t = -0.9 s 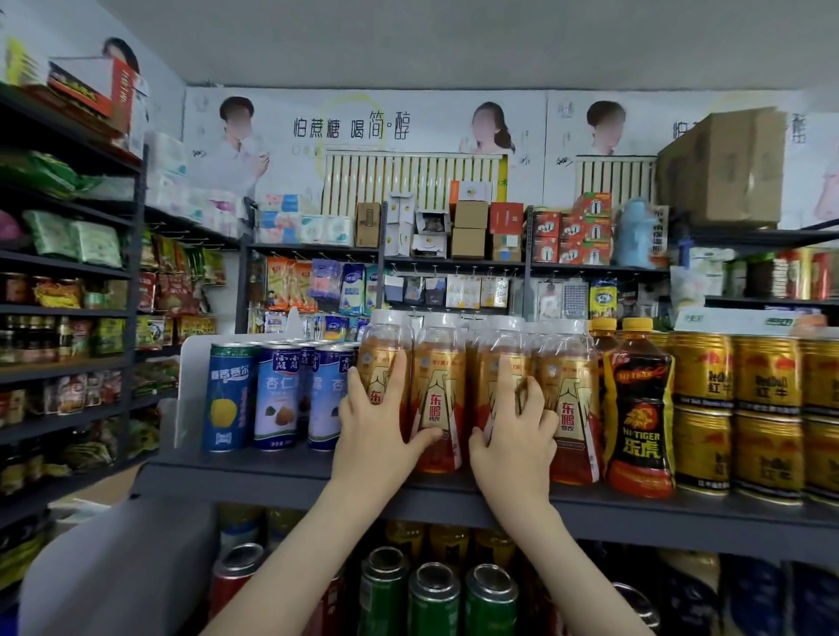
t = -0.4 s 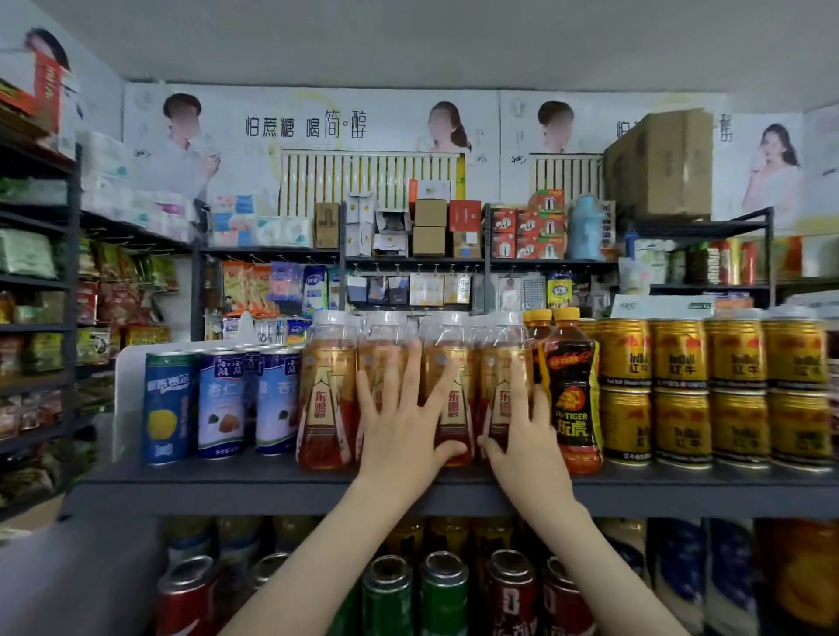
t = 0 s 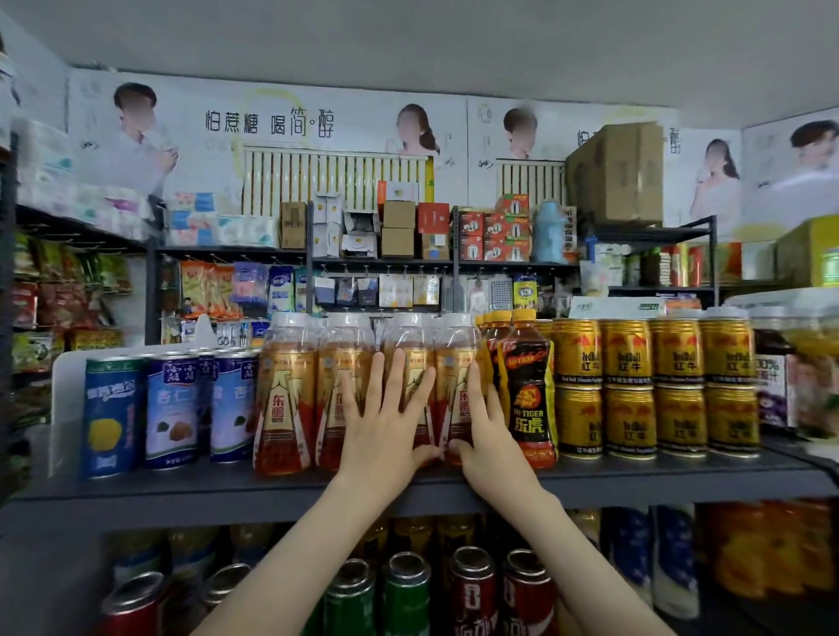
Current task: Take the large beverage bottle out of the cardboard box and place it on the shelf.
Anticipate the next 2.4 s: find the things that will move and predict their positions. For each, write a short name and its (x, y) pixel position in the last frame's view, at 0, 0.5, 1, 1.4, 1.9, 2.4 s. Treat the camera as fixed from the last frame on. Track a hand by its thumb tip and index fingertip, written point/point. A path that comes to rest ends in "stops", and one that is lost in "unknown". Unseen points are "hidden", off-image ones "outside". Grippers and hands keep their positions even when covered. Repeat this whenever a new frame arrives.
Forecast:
left hand: (432, 458)/(420, 368) (513, 449)/(508, 366) (598, 462)/(614, 383) (592, 424)/(587, 360) (637, 429)/(622, 360) (645, 433)/(633, 364)
right hand: (451, 432)/(478, 358) (513, 424)/(545, 354) (615, 423)/(658, 358) (617, 426)/(647, 360) (661, 417)/(692, 357) (666, 419)/(694, 358)

